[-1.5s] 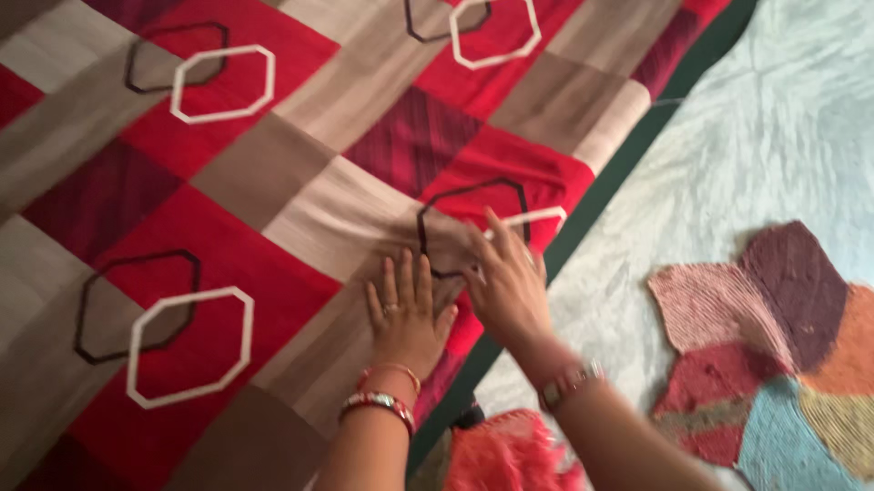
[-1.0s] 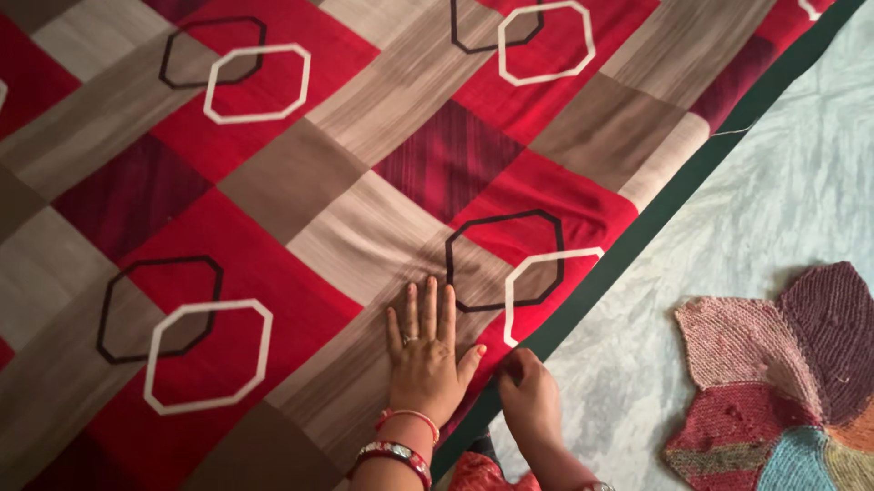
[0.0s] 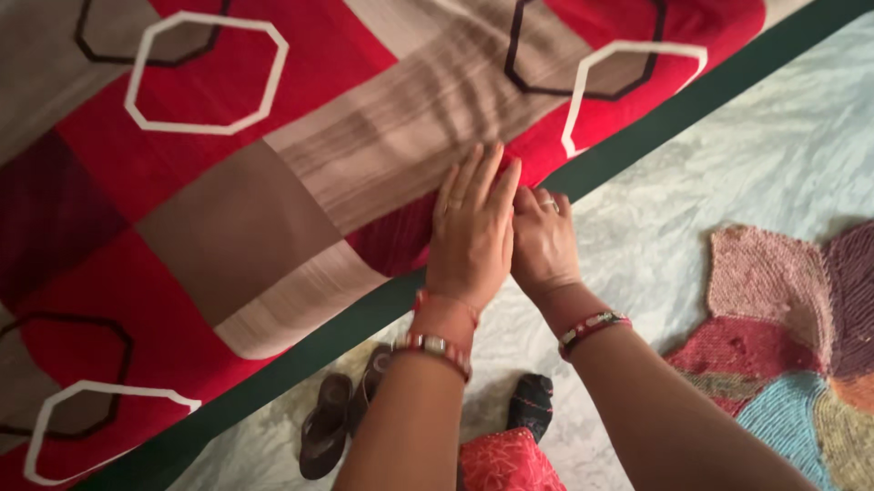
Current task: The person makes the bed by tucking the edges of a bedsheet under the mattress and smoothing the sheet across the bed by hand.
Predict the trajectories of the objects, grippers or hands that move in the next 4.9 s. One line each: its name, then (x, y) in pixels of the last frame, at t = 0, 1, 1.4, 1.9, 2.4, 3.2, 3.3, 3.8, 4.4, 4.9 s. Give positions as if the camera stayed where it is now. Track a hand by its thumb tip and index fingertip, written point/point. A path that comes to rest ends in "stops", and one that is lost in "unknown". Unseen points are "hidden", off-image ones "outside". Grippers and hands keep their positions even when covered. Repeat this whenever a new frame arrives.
red and beige checked bedsheet: (259, 164) (281, 186) (302, 203) (308, 197) (286, 160) outside outside outside outside outside
left hand: (511, 208)/(516, 157) (416, 248)/(433, 232) (425, 247)/(435, 234) (409, 237)/(433, 219) (384, 231)/(427, 223) (493, 161)/(440, 96) (500, 148)/(445, 83) (589, 4)/outside outside outside
right hand: (500, 224)/(503, 212) (498, 260)/(485, 223) (482, 262)/(476, 217) (468, 254)/(484, 207) (458, 167)/(466, 120) (551, 61)/outside (551, 63)/outside (611, 6)/outside outside outside

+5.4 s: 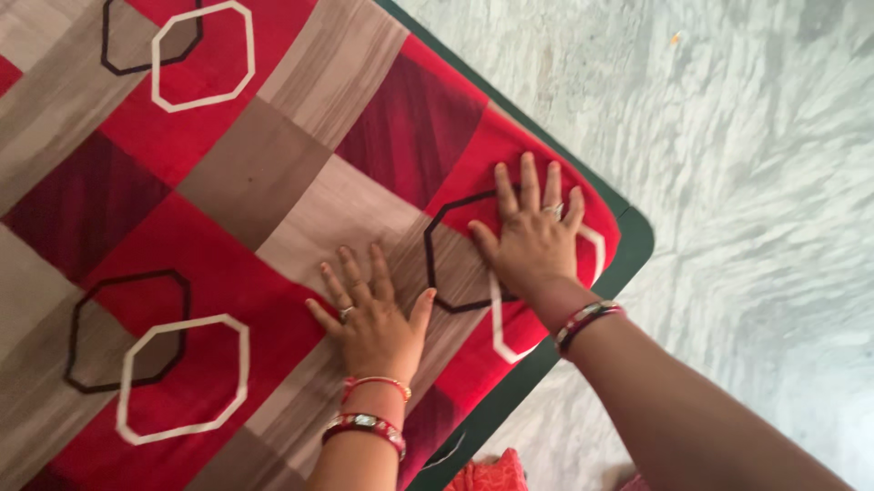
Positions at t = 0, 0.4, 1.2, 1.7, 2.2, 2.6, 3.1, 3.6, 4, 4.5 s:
red and beige checked bedsheet: (259, 245) (280, 222) (269, 220) (333, 216) (302, 170) (289, 152) (307, 110) (351, 94) (336, 130) (287, 115)
left hand: (431, 291)/(371, 244) (463, 191)/(380, 163) (424, 163)/(380, 137) (424, 165)/(362, 169) (415, 163)/(352, 166) (386, 149)/(324, 175) (352, 103)/(330, 148) (415, 22)/(389, 49) (507, 124)/(510, 145) (503, 149)/(504, 144)
right hand: (470, 227)/(501, 164) (469, 220)/(479, 147) (459, 167)/(431, 117) (436, 142)/(387, 108) (336, 80)/(278, 70) (326, 69)/(271, 66) (332, 69)/(281, 72) (370, 61)/(336, 81) (400, 47)/(362, 57) (460, 61)/(432, 69)

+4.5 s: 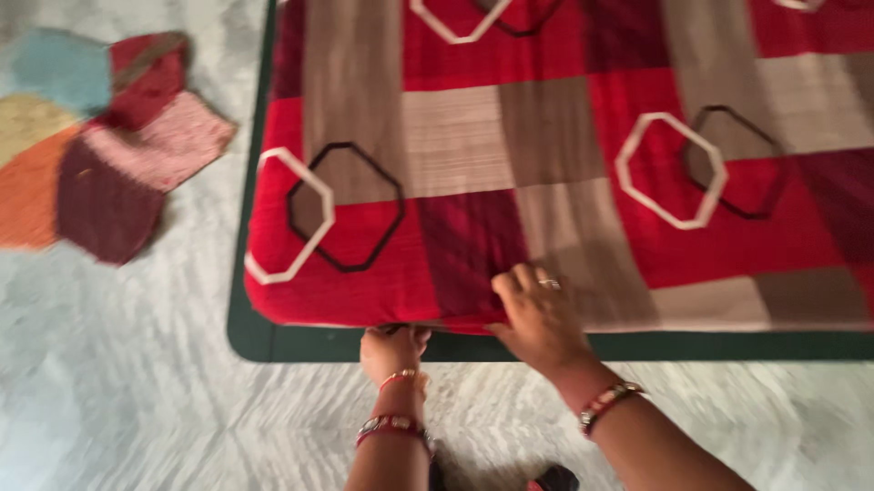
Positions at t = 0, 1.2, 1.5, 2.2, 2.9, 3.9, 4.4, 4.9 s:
red and beige checked bedsheet: (560, 164) (798, 132) (861, 135) outside outside outside outside outside
left hand: (411, 322)/(414, 327) (735, 271)/(690, 212) (768, 248)/(715, 199) outside/(844, 109) outside outside outside outside
right hand: (489, 326)/(499, 292) (864, 256)/outside (866, 261)/outside outside outside outside outside outside

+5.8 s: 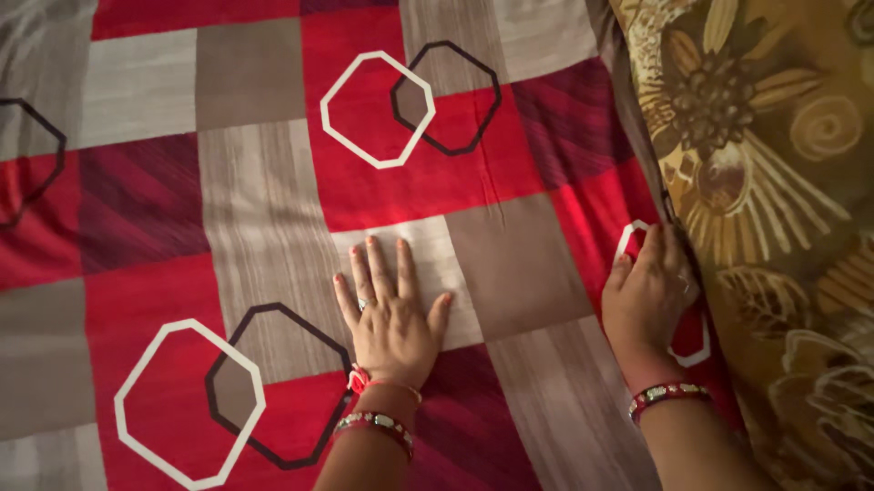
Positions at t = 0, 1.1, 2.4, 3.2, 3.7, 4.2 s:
red and beige checked bedsheet: (348, 245) (331, 211) (324, 206) (323, 200) (317, 204) (317, 203)
right hand: (621, 256)/(655, 223) (613, 212)/(648, 224) (607, 188)/(641, 225) (599, 190)/(646, 218) (599, 189)/(637, 236) (600, 189)/(640, 233)

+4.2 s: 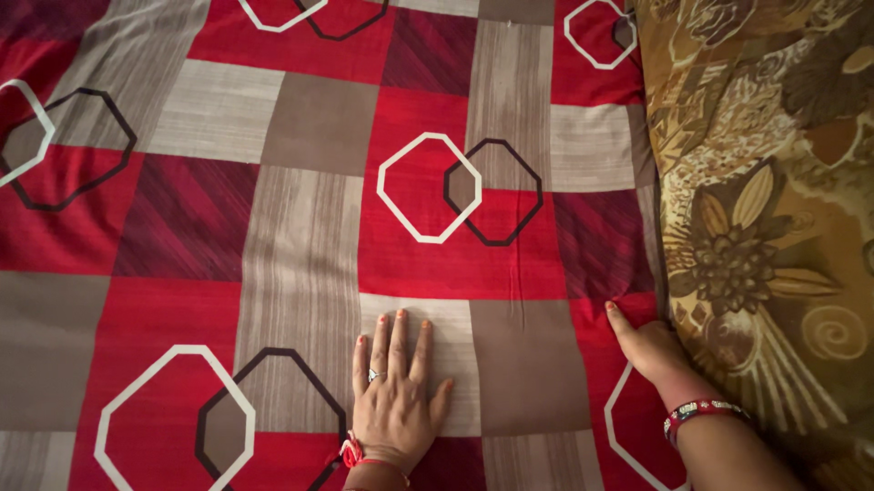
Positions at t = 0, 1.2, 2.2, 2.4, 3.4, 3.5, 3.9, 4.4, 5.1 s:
red and beige checked bedsheet: (341, 245) (343, 249) (341, 241) (341, 240) (339, 251) (342, 248) (342, 249) (344, 275) (348, 285)
right hand: (610, 303)/(637, 351) (491, 343)/(537, 295) (606, 271)/(668, 262) (612, 266)/(657, 268) (573, 281)/(607, 250) (594, 293)/(633, 261) (608, 285)/(666, 281) (603, 310)/(668, 295) (614, 322)/(651, 347)

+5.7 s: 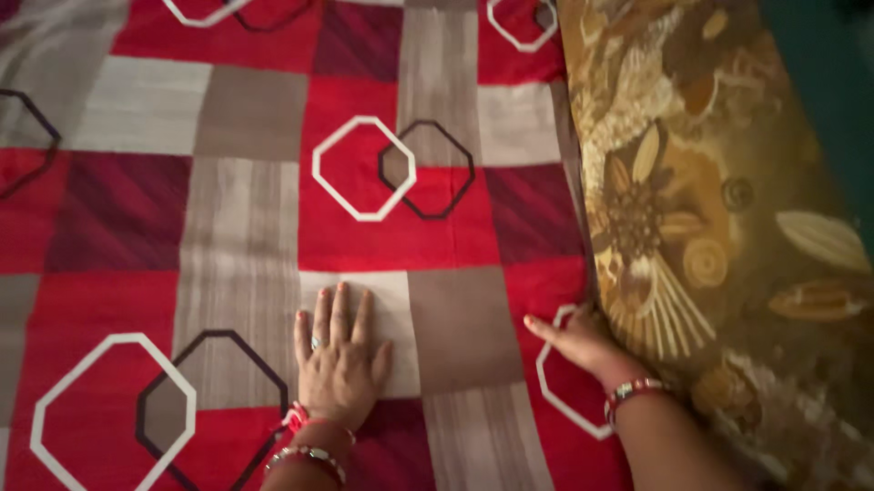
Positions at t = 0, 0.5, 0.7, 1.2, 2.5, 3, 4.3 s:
red and beige checked bedsheet: (294, 243) (295, 238) (290, 237) (293, 237) (291, 235) (283, 239) (269, 245)
left hand: (389, 344)/(364, 289) (436, 329)/(414, 265) (435, 328)/(413, 262) (433, 330)/(411, 264) stops
right hand: (527, 320)/(590, 295) (527, 322)/(594, 302) (526, 322)/(595, 302) (529, 324)/(595, 300) (531, 324)/(596, 301) (528, 324)/(592, 305) (567, 337)/(614, 333)

